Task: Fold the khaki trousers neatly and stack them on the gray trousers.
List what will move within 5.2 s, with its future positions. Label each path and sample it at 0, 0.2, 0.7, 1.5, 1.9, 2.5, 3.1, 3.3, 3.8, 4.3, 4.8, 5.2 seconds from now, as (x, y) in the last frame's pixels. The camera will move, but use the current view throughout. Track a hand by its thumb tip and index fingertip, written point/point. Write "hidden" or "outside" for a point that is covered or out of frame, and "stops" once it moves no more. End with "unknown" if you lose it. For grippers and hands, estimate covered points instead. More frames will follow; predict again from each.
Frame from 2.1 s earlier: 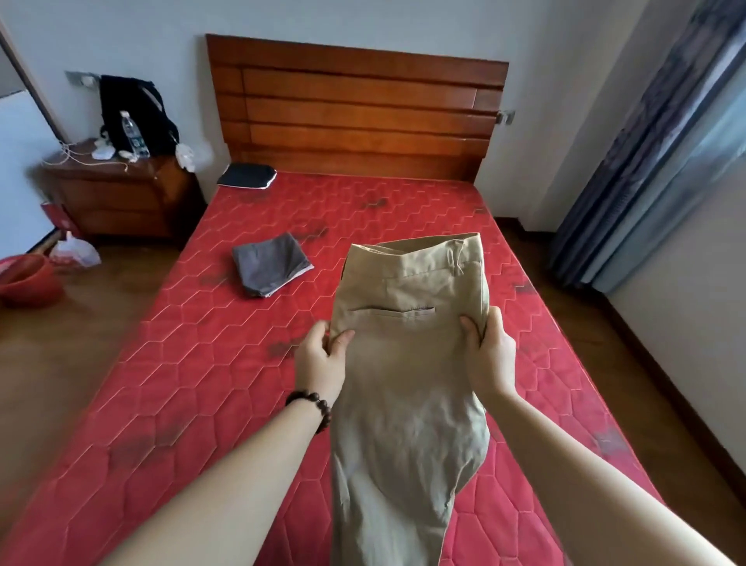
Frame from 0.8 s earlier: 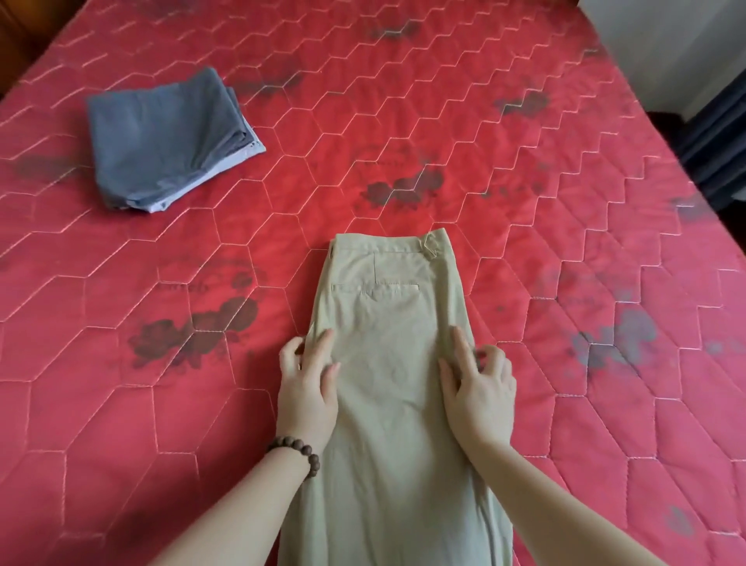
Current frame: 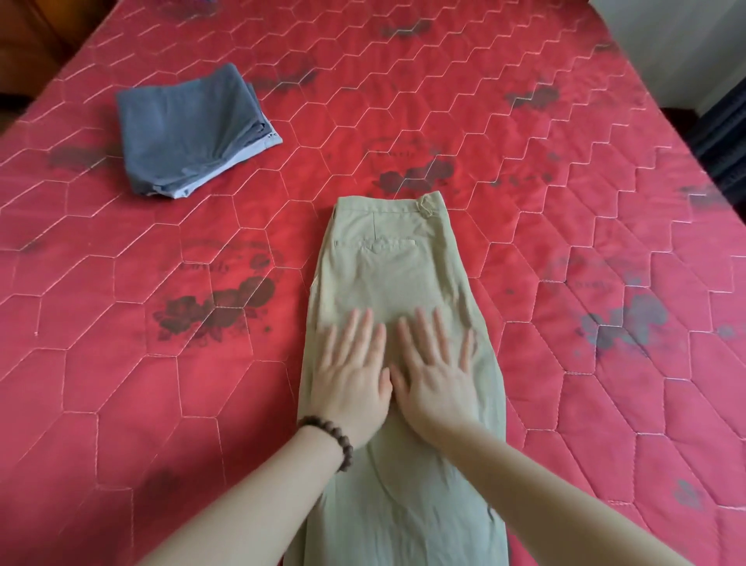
khaki trousers: (402, 403) (397, 408) (399, 485) (391, 529) (384, 495) (378, 455) (377, 431) (383, 426) (382, 414) (391, 396) (392, 383) (388, 359)
left hand: (382, 367)/(374, 324) (378, 378)/(377, 339) (318, 565)/(334, 526) (300, 495)/(297, 476) (289, 467)/(285, 491) (289, 408)/(275, 429) (300, 375)/(282, 399) (299, 371)/(283, 394) (311, 316)/(310, 336) (322, 287)/(317, 309) (337, 270)/(315, 242) (363, 298)/(352, 258)
right hand: (395, 363)/(405, 317) (407, 371)/(412, 332) (397, 557)/(407, 491) (469, 510)/(486, 465) (474, 479)/(475, 453) (485, 409)/(484, 423) (477, 401)/(464, 357) (514, 383)/(488, 374) (481, 342)/(478, 363) (489, 316)/(499, 348) (464, 286)/(468, 269) (414, 270)/(430, 243)

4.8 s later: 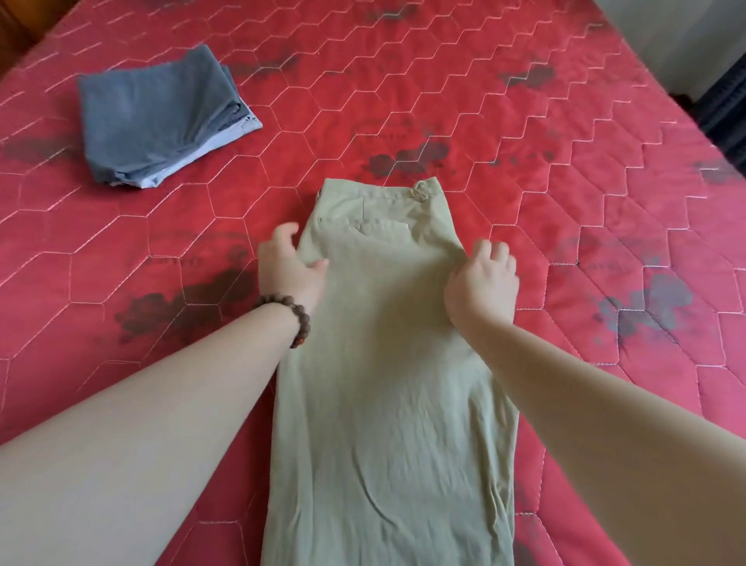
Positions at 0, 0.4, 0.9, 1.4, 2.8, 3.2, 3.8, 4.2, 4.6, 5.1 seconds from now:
khaki trousers: (390, 385) (385, 357) (388, 317) (386, 335) outside outside outside outside outside outside
left hand: (324, 259)/(298, 228) (354, 290)/(341, 246) (349, 293)/(336, 252) (348, 288)/(335, 247) outside outside outside outside outside outside
right hand: (468, 271)/(471, 253) (411, 257)/(427, 228) (360, 210)/(357, 178) (408, 282)/(424, 249) outside outside outside outside outside outside

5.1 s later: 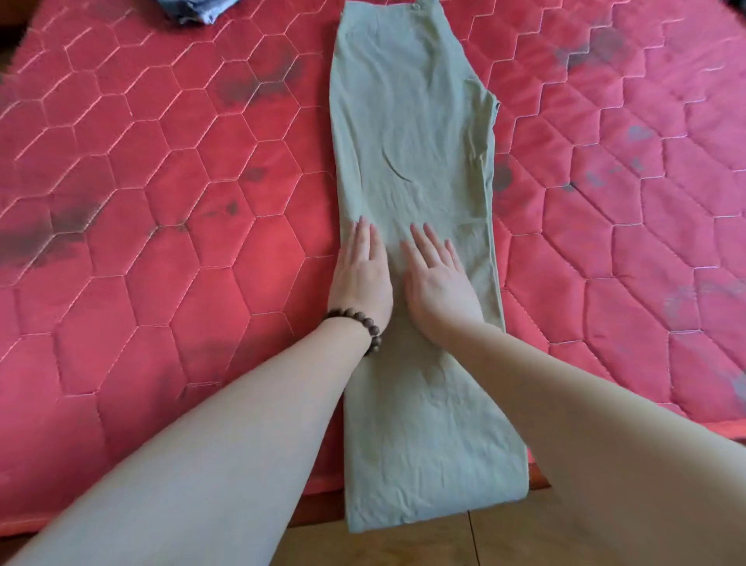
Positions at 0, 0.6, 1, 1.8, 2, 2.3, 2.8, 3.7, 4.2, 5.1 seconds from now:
khaki trousers: (414, 245) (419, 243) (417, 247) (421, 259) (421, 268) (425, 270) (457, 192) (416, 176) (410, 129) (410, 137)
left hand: (368, 259)/(367, 218) (384, 227)/(377, 202) (402, 267)/(392, 226) (371, 447)/(394, 403) (329, 446)/(377, 414) (336, 466)/(387, 417) (333, 262)/(363, 279) (354, 156)/(357, 133) (352, 65)/(355, 62) (369, 64)/(373, 49)
right hand: (412, 270)/(406, 238) (402, 232)/(398, 207) (412, 274)/(424, 236) (487, 434)/(471, 385) (537, 427)/(493, 386) (521, 443)/(469, 407) (574, 247)/(584, 290) (456, 138)/(447, 138) (451, 62)/(454, 64) (429, 58)/(427, 41)

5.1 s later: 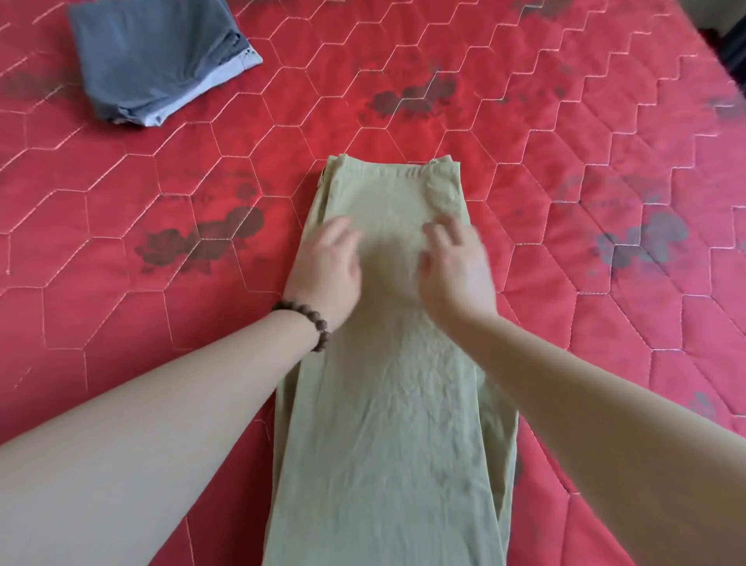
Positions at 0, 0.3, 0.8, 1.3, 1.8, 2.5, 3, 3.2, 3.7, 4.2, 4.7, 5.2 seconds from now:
khaki trousers: (390, 362) (390, 372) (394, 366) (391, 376) (383, 477) (399, 381) (396, 381) (399, 381) (394, 375) (395, 376) (397, 379) (391, 377)
left hand: (344, 254)/(355, 227) (364, 305)/(359, 258) (349, 502)/(354, 430) (243, 471)/(325, 439) outside (266, 279)/(272, 324) (315, 313)/(308, 305) (324, 315)/(317, 270) (377, 334)/(372, 282) (374, 343)/(379, 301) (372, 397)/(365, 334) (349, 373)/(337, 317)
right hand: (429, 255)/(429, 226) (393, 300)/(403, 259) (402, 491)/(407, 426) (503, 489)/(447, 450) outside (500, 335)/(496, 334) (473, 343)/(475, 350) (477, 340)/(484, 342) (406, 332)/(414, 287) (406, 344)/(409, 300) (404, 403)/(417, 350) (411, 398)/(431, 342)

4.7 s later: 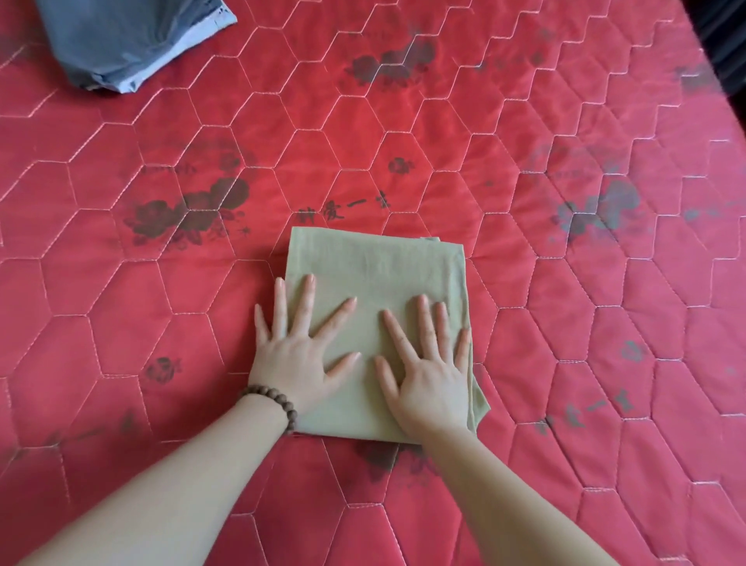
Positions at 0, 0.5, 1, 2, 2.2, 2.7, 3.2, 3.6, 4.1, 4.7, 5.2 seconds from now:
khaki trousers: (375, 336) (374, 341) (381, 359) outside outside outside outside outside outside outside (106, 202)
left hand: (353, 351)/(346, 298) (333, 332)/(321, 283) (337, 384)/(319, 324) unknown
right hand: (381, 356)/(393, 311) (387, 351)/(405, 304) (394, 368)/(431, 308) unknown

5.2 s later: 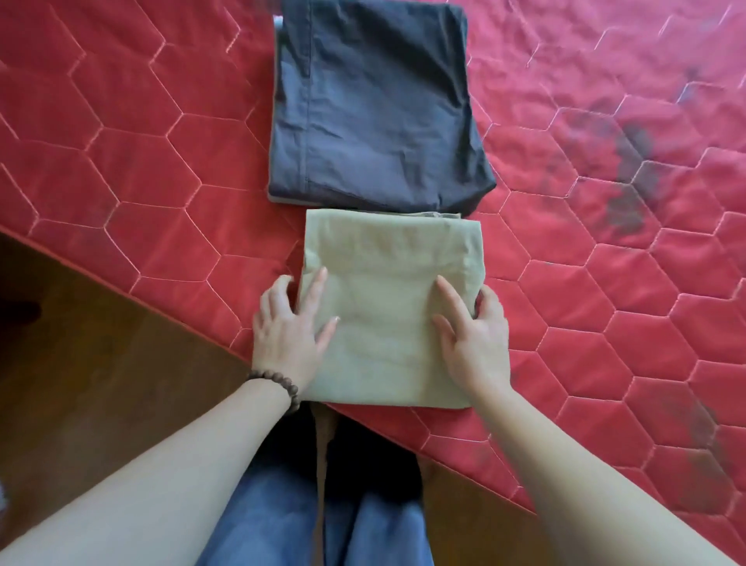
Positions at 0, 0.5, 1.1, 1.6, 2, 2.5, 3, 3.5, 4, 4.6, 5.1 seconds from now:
khaki trousers: (390, 308) (388, 338) (397, 350) (397, 350) (397, 350) hidden hidden hidden hidden hidden hidden
folded gray trousers bundle: (375, 105) (375, 105) (367, 114) (379, 56) (412, 226) (398, 321) (398, 319) (353, 321) outside outside outside
left hand: (330, 316)/(317, 269) (351, 278)/(347, 235) (336, 106)/(297, 26) (329, 50)/outside (356, 222)/(339, 132) (352, 323)/(337, 265) (356, 321)/(337, 257) (280, 324)/(226, 231) outside outside outside
right hand: (441, 317)/(444, 277) (411, 279)/(421, 241) (400, 110)/(446, 47) (420, 48)/outside (455, 214)/(503, 123) (437, 314)/(469, 267) (435, 321)/(474, 263) (401, 308)/(437, 206) outside outside outside

